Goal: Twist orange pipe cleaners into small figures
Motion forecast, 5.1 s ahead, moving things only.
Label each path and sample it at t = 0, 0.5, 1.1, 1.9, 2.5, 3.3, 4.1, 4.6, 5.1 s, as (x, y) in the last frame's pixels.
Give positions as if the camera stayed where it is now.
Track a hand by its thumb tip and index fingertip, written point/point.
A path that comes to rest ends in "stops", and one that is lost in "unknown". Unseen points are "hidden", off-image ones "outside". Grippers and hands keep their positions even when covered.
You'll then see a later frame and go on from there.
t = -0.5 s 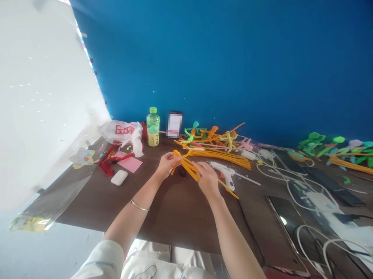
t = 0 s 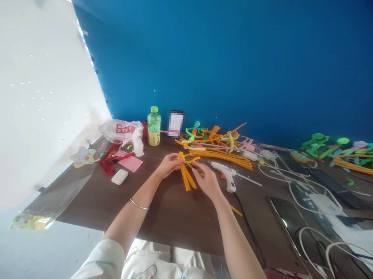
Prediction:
orange pipe cleaner figure: (184, 167) (187, 168) (187, 169) (188, 175) (187, 168) (188, 168) (188, 169) (186, 167) (186, 166)
left hand: (185, 159)/(182, 158) (188, 161)/(183, 161) (191, 164)/(182, 162) (190, 168)/(190, 168) (190, 165)/(186, 161) (191, 164)/(186, 160) (192, 170)/(190, 162) (190, 163)/(187, 157) (189, 161)/(183, 156)
right hand: (195, 169)/(191, 161) (193, 170)/(189, 168) (195, 170)/(189, 169) (196, 168)/(194, 173) (193, 167)/(191, 171) (195, 168)/(192, 166) (197, 167)/(196, 167) (192, 166)/(190, 167) (192, 170)/(189, 167)

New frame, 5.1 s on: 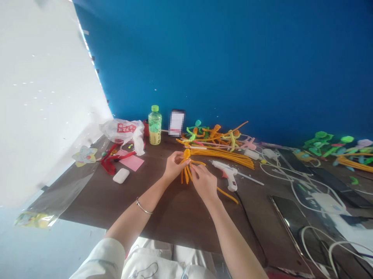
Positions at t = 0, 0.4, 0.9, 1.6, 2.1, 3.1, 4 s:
right hand: (193, 169)/(190, 166) (201, 166)/(195, 162) (200, 165)/(197, 163) (192, 165)/(190, 168) (196, 167)/(192, 165) (191, 166)/(190, 168) (198, 164)/(196, 164)

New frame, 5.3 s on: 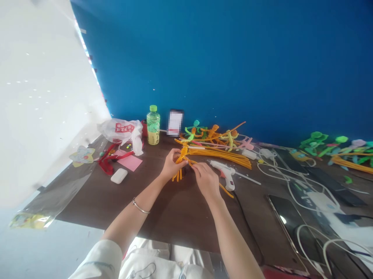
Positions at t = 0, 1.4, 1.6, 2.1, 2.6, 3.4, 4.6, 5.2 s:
right hand: (195, 167)/(193, 166) (193, 163)/(192, 167) (192, 165)/(189, 167) (194, 167)/(191, 165) (196, 164)/(196, 165) (191, 169)/(188, 168) (196, 165)/(195, 165) (189, 171)/(187, 172)

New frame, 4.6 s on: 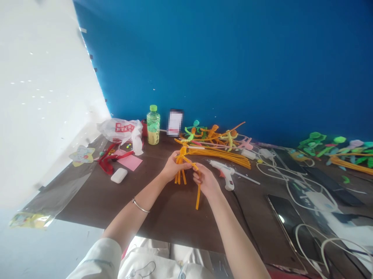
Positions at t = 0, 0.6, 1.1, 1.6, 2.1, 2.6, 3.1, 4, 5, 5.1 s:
right hand: (196, 165)/(195, 165) (189, 171)/(186, 172) (195, 165)/(193, 164) (194, 165)/(194, 165) (189, 170)/(187, 170) (196, 164)/(194, 164) (191, 165)/(190, 167) (197, 165)/(194, 164) (187, 168)/(186, 170) (188, 168)/(187, 169)

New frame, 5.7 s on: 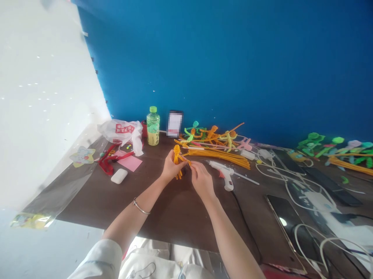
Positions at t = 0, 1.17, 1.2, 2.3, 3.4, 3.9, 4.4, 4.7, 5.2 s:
orange pipe cleaner figure: (178, 160) (178, 161) (178, 161) (178, 161) (177, 162) (178, 163) (179, 164) (178, 164) (180, 168)
left hand: (188, 161)/(181, 155) (189, 161)/(181, 156) (189, 161)/(181, 157) (188, 162)/(182, 156) (187, 161)/(180, 156) (189, 161)/(185, 155) (183, 159)/(184, 162) (181, 159)/(184, 160) (182, 166)/(188, 163)

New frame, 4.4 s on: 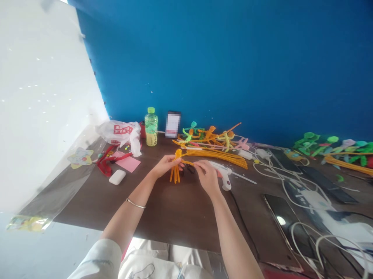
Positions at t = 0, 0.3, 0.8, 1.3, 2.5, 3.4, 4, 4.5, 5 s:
left hand: (180, 159)/(182, 162) (178, 159)/(182, 161) (180, 167)/(186, 164) (185, 164)/(187, 164) (185, 167)/(183, 164) (185, 163)/(181, 162) (184, 165)/(183, 164) stops
right hand: (196, 164)/(192, 165) (195, 165)/(191, 167) (198, 164)/(193, 164) (193, 166)/(189, 165) (191, 165)/(191, 164) (196, 171)/(187, 166) (193, 172)/(187, 166) (193, 172)/(187, 167) (191, 169)/(190, 167)

